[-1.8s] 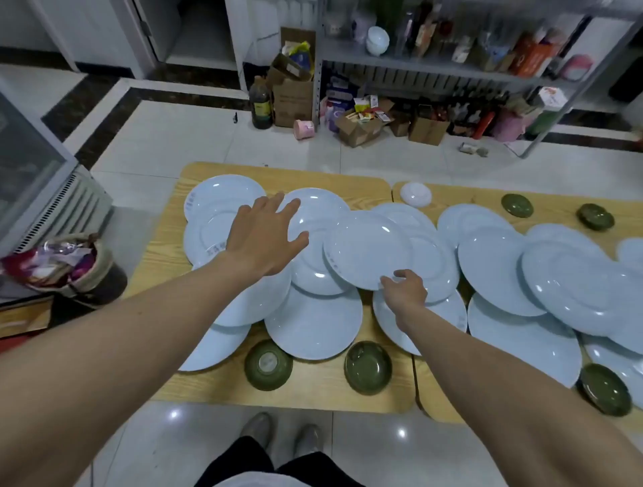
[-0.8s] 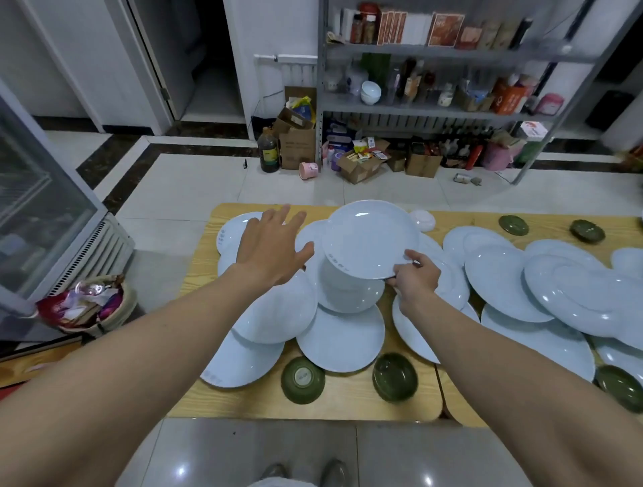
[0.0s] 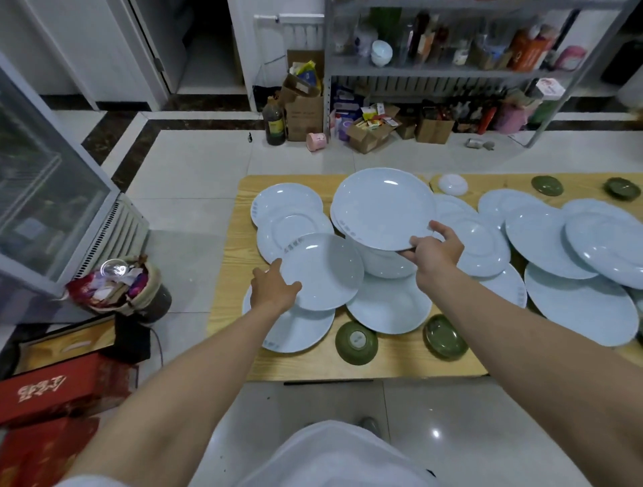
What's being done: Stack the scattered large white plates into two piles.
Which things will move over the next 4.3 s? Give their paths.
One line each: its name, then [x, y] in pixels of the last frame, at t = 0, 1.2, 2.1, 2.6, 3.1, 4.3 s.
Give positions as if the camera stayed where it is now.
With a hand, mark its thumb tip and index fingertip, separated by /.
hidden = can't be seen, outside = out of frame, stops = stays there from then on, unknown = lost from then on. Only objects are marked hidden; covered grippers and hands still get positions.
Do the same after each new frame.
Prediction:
large white plate: [384, 209] [326, 222] [321, 260] [307, 294] [298, 301] [290, 306]
large white plate: [321, 271] [283, 278] [279, 313] [274, 324] [273, 326] hidden
left hand: [300, 282]/[279, 258] [261, 306]/[235, 278] [256, 338]/[233, 308] [259, 334]/[241, 309] [257, 333]/[242, 309] [250, 316]/[248, 301]
right hand: [408, 242]/[425, 222] [357, 254]/[378, 232] [349, 289]/[371, 267] [333, 316]/[351, 293] [324, 321]/[338, 303] [324, 311]/[334, 301]

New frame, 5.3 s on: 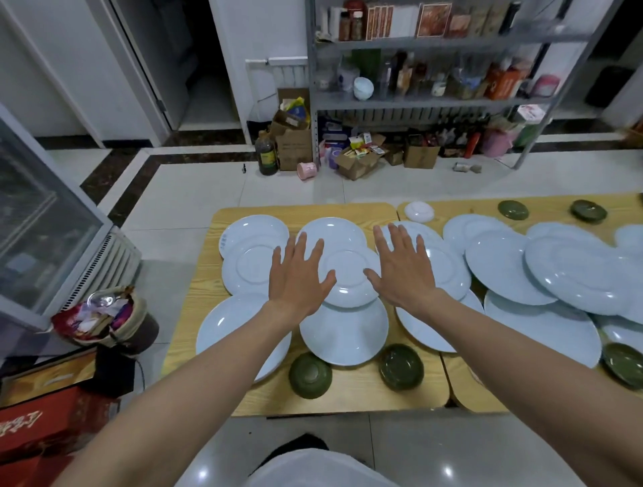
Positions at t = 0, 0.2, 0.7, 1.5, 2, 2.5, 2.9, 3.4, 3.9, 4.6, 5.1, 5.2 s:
large white plate: [348, 273] [348, 273] [348, 272] [346, 274] [341, 235] [341, 222] [343, 240] [372, 218] [373, 219] [371, 226] [360, 212] [352, 213]
large white plate: [333, 237] [333, 237] [333, 237] [333, 237] [333, 237] [333, 237] [333, 237] [333, 237] [333, 237] [325, 242] [313, 232] [307, 235]
left hand: [331, 266]/[318, 235] [332, 260]/[318, 232] [328, 267]/[313, 252] [330, 274]/[320, 271] [325, 247]/[302, 239] [291, 212]/[300, 221] [306, 244]/[308, 227] [305, 249]/[294, 238] [324, 261]/[311, 249] [321, 267]/[301, 254] [312, 258]/[280, 247] [307, 261]/[274, 252]
right hand: [364, 265]/[378, 223] [361, 257]/[375, 219] [363, 258]/[379, 255] [358, 274]/[378, 278] [355, 236]/[382, 235] [384, 200]/[376, 217] [375, 244]/[372, 235] [391, 236]/[396, 227] [389, 235]/[394, 227] [390, 238]/[396, 231] [381, 228]/[385, 221] [375, 231]/[378, 223]

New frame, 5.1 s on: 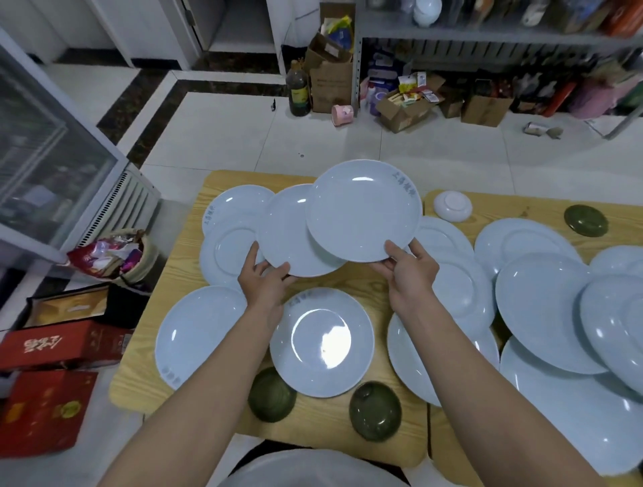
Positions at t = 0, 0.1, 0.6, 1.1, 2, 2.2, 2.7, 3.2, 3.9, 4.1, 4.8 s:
large white plate: [364, 211] [352, 212] [290, 242] [257, 288] [224, 323] [220, 331] [220, 332] [219, 333] [209, 338] stops
large white plate: [297, 232] [284, 241] [165, 319] [118, 375] [107, 394] [97, 399] [111, 406] hidden hidden hidden hidden
left hand: [291, 265]/[257, 244] [282, 270]/[247, 250] [197, 324]/[167, 293] [167, 366]/[147, 333] [164, 370]/[151, 336] [162, 371]/[154, 336] [161, 376]/[156, 338] [159, 374]/[156, 337] [145, 371]/[155, 353] [149, 344]/[150, 315] [186, 283]/[172, 242]
right hand: [381, 245]/[392, 232] [370, 250]/[381, 235] [297, 293]/[320, 273] [251, 343]/[279, 323] [226, 364]/[243, 345] [224, 368]/[240, 348] [230, 368]/[240, 354] [227, 371]/[249, 353] [228, 367]/[237, 358] [211, 351]/[230, 317] [221, 284]/[230, 236]

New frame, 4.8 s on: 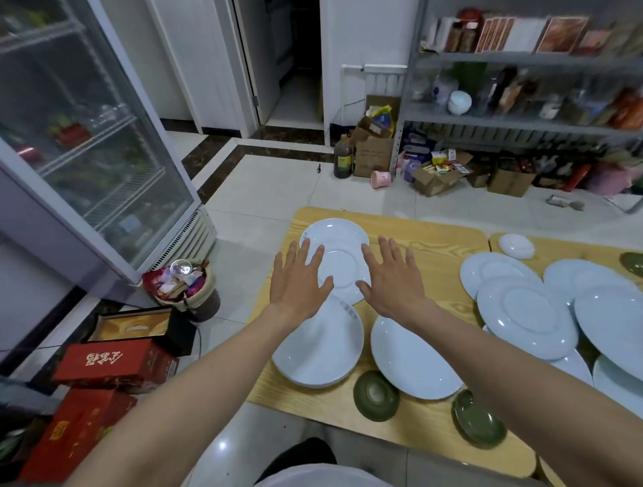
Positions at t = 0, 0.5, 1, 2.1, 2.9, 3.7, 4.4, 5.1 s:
large white plate: [340, 271] [340, 271] [337, 265] [358, 200] [363, 212] [377, 213] [368, 212] [377, 232]
large white plate: [335, 234] [335, 234] [335, 234] [335, 234] [335, 234] [335, 234] [327, 233] [323, 257]
left hand: [330, 272]/[318, 241] [327, 252]/[319, 231] [321, 265]/[306, 260] [328, 196]/[320, 198] [330, 221]/[331, 209] [321, 252]/[312, 243] [311, 259]/[302, 243] [306, 282]/[289, 256]
right hand: [357, 275]/[366, 238] [350, 253]/[361, 229] [351, 265]/[369, 262] [392, 195]/[385, 214] [384, 234]/[402, 221] [390, 234]/[414, 226] [381, 235]/[405, 228] [395, 265]/[423, 248]

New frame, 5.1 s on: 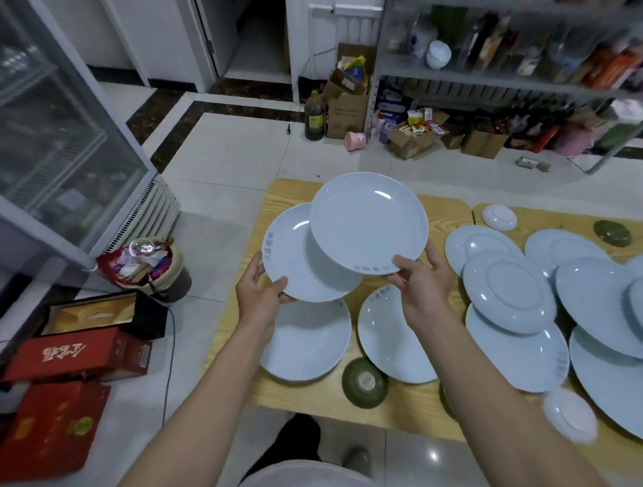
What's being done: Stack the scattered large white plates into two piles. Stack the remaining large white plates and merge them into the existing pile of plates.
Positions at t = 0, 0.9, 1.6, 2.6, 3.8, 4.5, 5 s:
large white plate: [369, 223] [362, 297] [321, 318] [301, 330] [293, 331] stops
large white plate: [307, 255] [296, 332] [289, 342] hidden hidden hidden hidden
left hand: [287, 279]/[265, 249] [269, 360]/[245, 334] [261, 353]/[247, 331] [250, 348]/[248, 332] [419, 349]/[413, 300] [566, 347]/[553, 297] [531, 307]/[513, 270]
right hand: [389, 258]/[417, 236] [380, 339]/[409, 311] [341, 354]/[369, 327] [327, 362]/[334, 340] [451, 365]/[470, 314] [594, 359]/[627, 309] [552, 311]/[570, 279]

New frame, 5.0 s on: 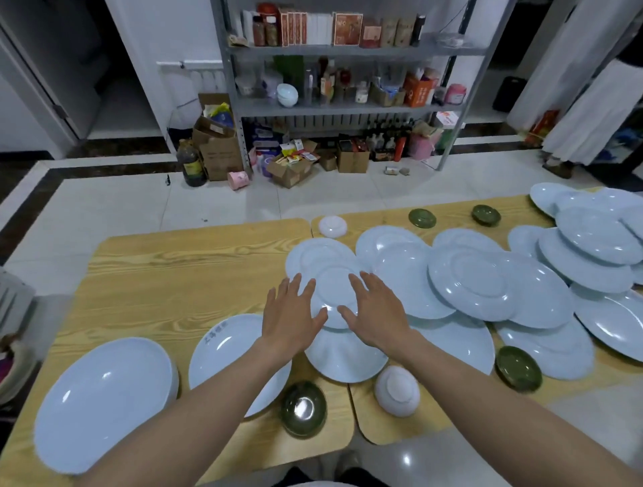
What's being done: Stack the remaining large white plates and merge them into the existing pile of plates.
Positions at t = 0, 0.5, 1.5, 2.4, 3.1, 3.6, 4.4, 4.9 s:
large white plate: [337, 290] [338, 290] [331, 290] [324, 235] [325, 267] [388, 264] [410, 297] [416, 291]
left hand: [325, 303]/[311, 274] [321, 296]/[303, 287] [312, 293]/[306, 294] [294, 250]/[284, 235] [284, 273]/[292, 253] [328, 300]/[319, 276] [376, 367]/[356, 340] [350, 363]/[329, 352]
right hand: [339, 302]/[352, 270] [349, 300]/[370, 298] [339, 291]/[369, 289] [370, 220]/[360, 230] [356, 284]/[357, 263] [406, 292]/[424, 274] [445, 328]/[452, 298] [449, 320]/[458, 292]

